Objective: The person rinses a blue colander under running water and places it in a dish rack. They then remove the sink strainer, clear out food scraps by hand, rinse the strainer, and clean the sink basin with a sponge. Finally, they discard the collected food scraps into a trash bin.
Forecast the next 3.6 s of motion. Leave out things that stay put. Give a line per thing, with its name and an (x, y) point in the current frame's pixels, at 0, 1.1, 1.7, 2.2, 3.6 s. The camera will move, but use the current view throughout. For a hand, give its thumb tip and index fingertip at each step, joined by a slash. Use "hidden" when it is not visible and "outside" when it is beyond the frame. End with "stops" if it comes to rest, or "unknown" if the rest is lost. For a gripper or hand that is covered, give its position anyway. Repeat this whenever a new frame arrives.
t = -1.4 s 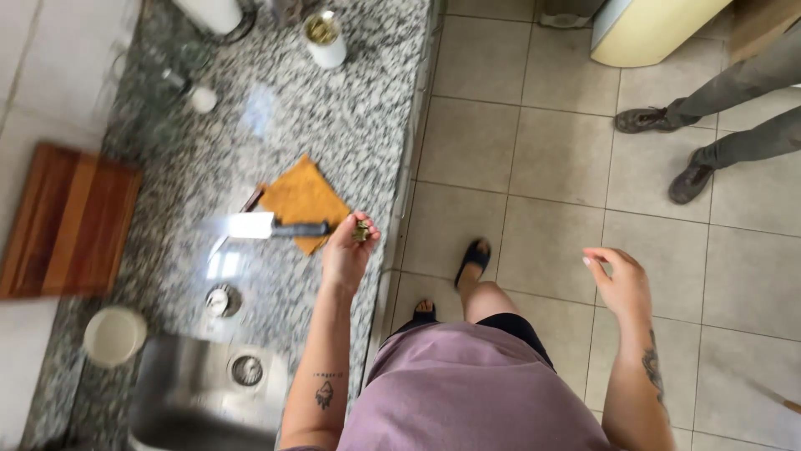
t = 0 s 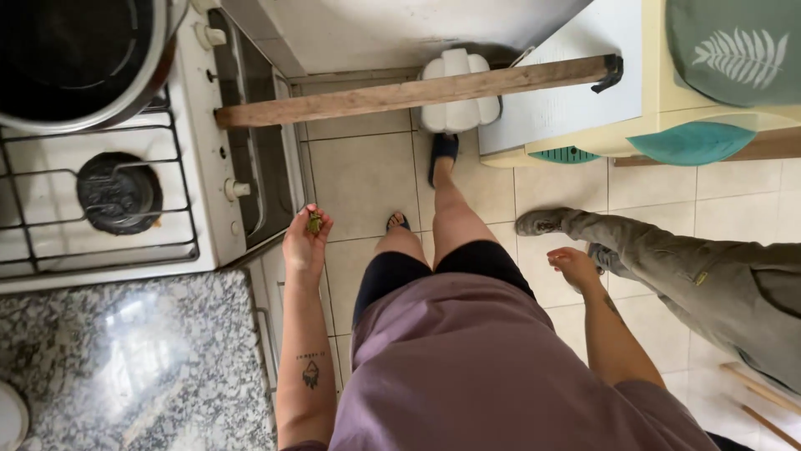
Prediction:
left hand: (303, 215)/(313, 213) (455, 83)/(458, 80) (463, 93)/(470, 65) (423, 127)/(425, 116) (440, 437)/(437, 431)
right hand: (547, 262)/(547, 257) (561, 196)/(561, 194) (566, 183)/(560, 186) (543, 179)/(538, 182) (376, 332)/(372, 329)

